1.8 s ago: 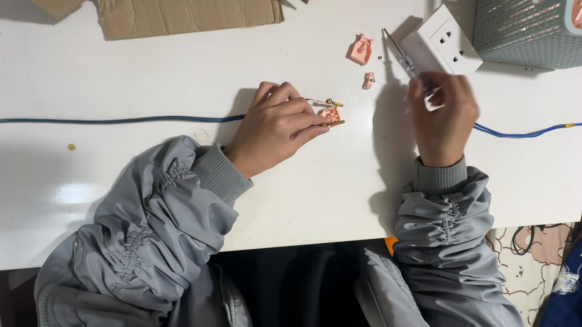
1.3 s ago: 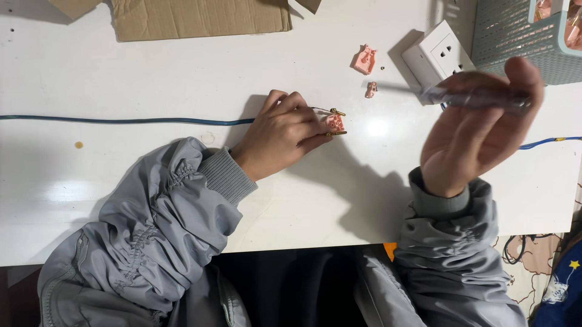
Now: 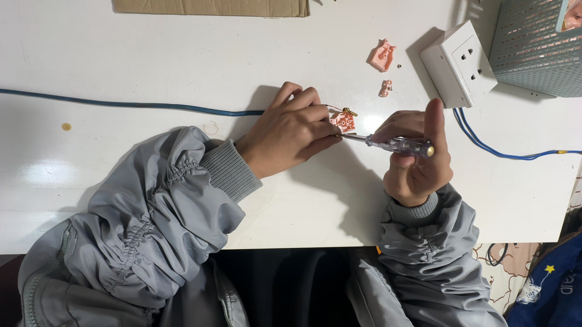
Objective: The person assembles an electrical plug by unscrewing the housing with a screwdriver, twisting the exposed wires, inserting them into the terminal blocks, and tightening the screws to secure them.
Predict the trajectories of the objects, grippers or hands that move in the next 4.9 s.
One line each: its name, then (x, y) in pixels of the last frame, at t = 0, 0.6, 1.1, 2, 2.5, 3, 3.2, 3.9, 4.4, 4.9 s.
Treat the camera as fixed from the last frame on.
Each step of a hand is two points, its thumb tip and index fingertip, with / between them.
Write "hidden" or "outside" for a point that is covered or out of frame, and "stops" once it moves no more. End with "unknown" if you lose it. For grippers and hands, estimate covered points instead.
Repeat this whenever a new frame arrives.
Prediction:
clear-handled screwdriver: (391, 144) (375, 147) (368, 150) (363, 153) (362, 152) (360, 155) stops
left hand: (341, 138)/(334, 132) (340, 135)/(331, 133) (336, 138)/(331, 136) (337, 138)/(331, 136) (338, 138)/(331, 137) (337, 139)/(328, 139) stops
right hand: (405, 163)/(434, 106) (393, 164)/(401, 136) (376, 165)/(380, 154) (365, 173)/(377, 161) (379, 173)/(375, 158) (377, 178)/(371, 163) (364, 179)/(371, 165) (364, 180)/(369, 172) (358, 181)/(369, 172) (373, 180)/(377, 171)

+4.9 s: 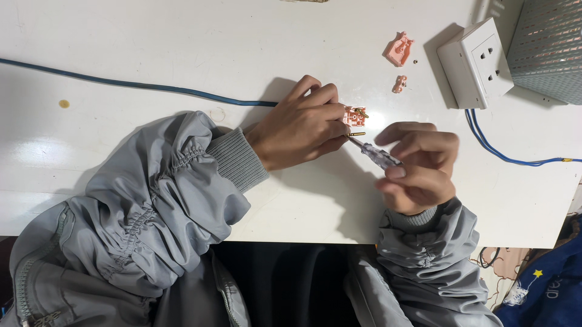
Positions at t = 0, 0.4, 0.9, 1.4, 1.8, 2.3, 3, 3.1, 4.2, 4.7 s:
clear-handled screwdriver: (376, 154) (375, 155) (444, 116) (441, 119) (484, 116) (441, 97) (441, 104) stops
pink plug base housing: (355, 116) (354, 116) (360, 116) (363, 115) (368, 115) (364, 115) (371, 114) (369, 112) (353, 118) (351, 117)
dark blue power cable: (156, 87) (158, 88) (167, 89) (177, 87) (174, 78) (177, 91) (195, 74) (194, 69) (208, 69) (210, 65)
brass plug pin: (356, 134) (357, 136) (364, 132) (361, 124) (365, 116) (357, 116) (371, 122) (370, 119) (362, 125) (362, 124)
left hand: (345, 134)/(335, 135) (347, 134)/(339, 133) (358, 137)/(356, 123) (352, 124)/(361, 114) (353, 121)/(366, 110) (345, 118)/(358, 111) (363, 130)/(375, 110) (358, 123)/(373, 107) (337, 120)/(352, 124) (345, 125)/(356, 126)
right hand: (386, 179)/(390, 171) (378, 170)/(394, 173) (405, 130)/(405, 115) (443, 119)/(447, 102) (490, 133)/(499, 132) (450, 115)/(456, 119) (379, 119)/(378, 117) (382, 119)/(379, 118) (379, 129)/(371, 123) (380, 129)/(370, 121)

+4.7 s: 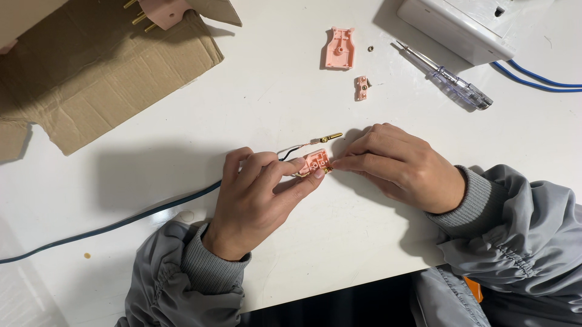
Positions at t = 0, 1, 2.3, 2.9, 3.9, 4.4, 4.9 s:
dark blue power cable: (127, 220) (139, 213) (148, 215) (162, 211) (164, 219) (157, 219) (139, 224)
brass plug pin: (330, 137) (330, 137) (329, 151) (324, 156) (318, 156) stops
left hand: (313, 172)/(323, 173) (302, 170)/(311, 168) (300, 168)/(301, 171) (297, 166)/(295, 175) (299, 166)/(301, 173) (301, 170)/(303, 168) (301, 168)/(303, 157)
right hand: (354, 162)/(335, 161) (357, 165)/(338, 162) (345, 146)/(338, 144) (340, 151)/(336, 151) (336, 151)/(328, 150) stops

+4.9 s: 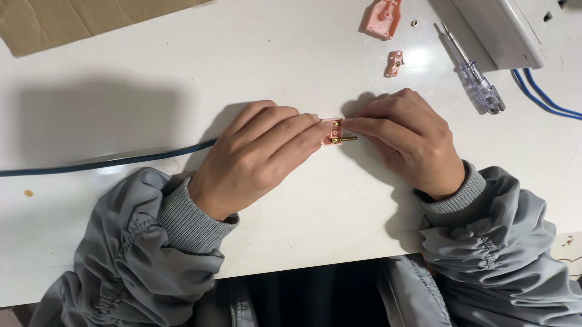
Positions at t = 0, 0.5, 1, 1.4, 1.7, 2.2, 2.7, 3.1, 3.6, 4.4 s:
dark blue power cable: (123, 161) (78, 169) (63, 178) (47, 182) (31, 188) outside outside outside outside (9, 203)
brass plug pin: (338, 125) (341, 122) (345, 120) (343, 119) (342, 118) (344, 118) (346, 118) (353, 124) stops
left hand: (321, 133)/(328, 121) (306, 137)/(315, 119) (285, 122)/(313, 123) (298, 129)/(302, 128) (301, 123)/(300, 132) (305, 135)/(306, 133) (303, 137)/(308, 133) (310, 138)/(318, 137) (304, 140)/(307, 139) (300, 137)/(303, 136)
right hand: (355, 124)/(348, 120) (365, 120)/(348, 120) (366, 125)/(349, 117) (363, 124)/(346, 116) (359, 125)/(345, 118) (349, 140)/(351, 109) (341, 143)/(348, 118) (340, 143)/(346, 115) (338, 142)/(344, 113) (347, 143)/(344, 137)

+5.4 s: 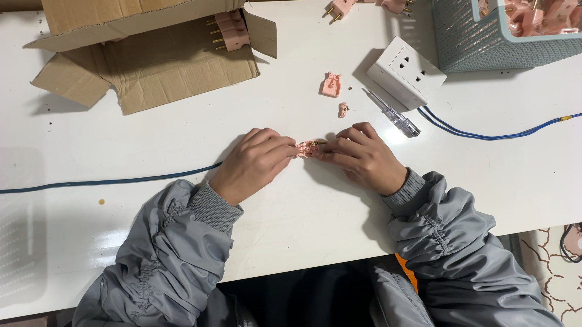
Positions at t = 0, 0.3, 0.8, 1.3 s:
small pink retaining clamp: (343, 110) (343, 110) (344, 109) (317, 148)
right hand: (328, 151)/(321, 157) (326, 155)/(321, 157) (343, 119)/(347, 98) (319, 154)/(319, 136)

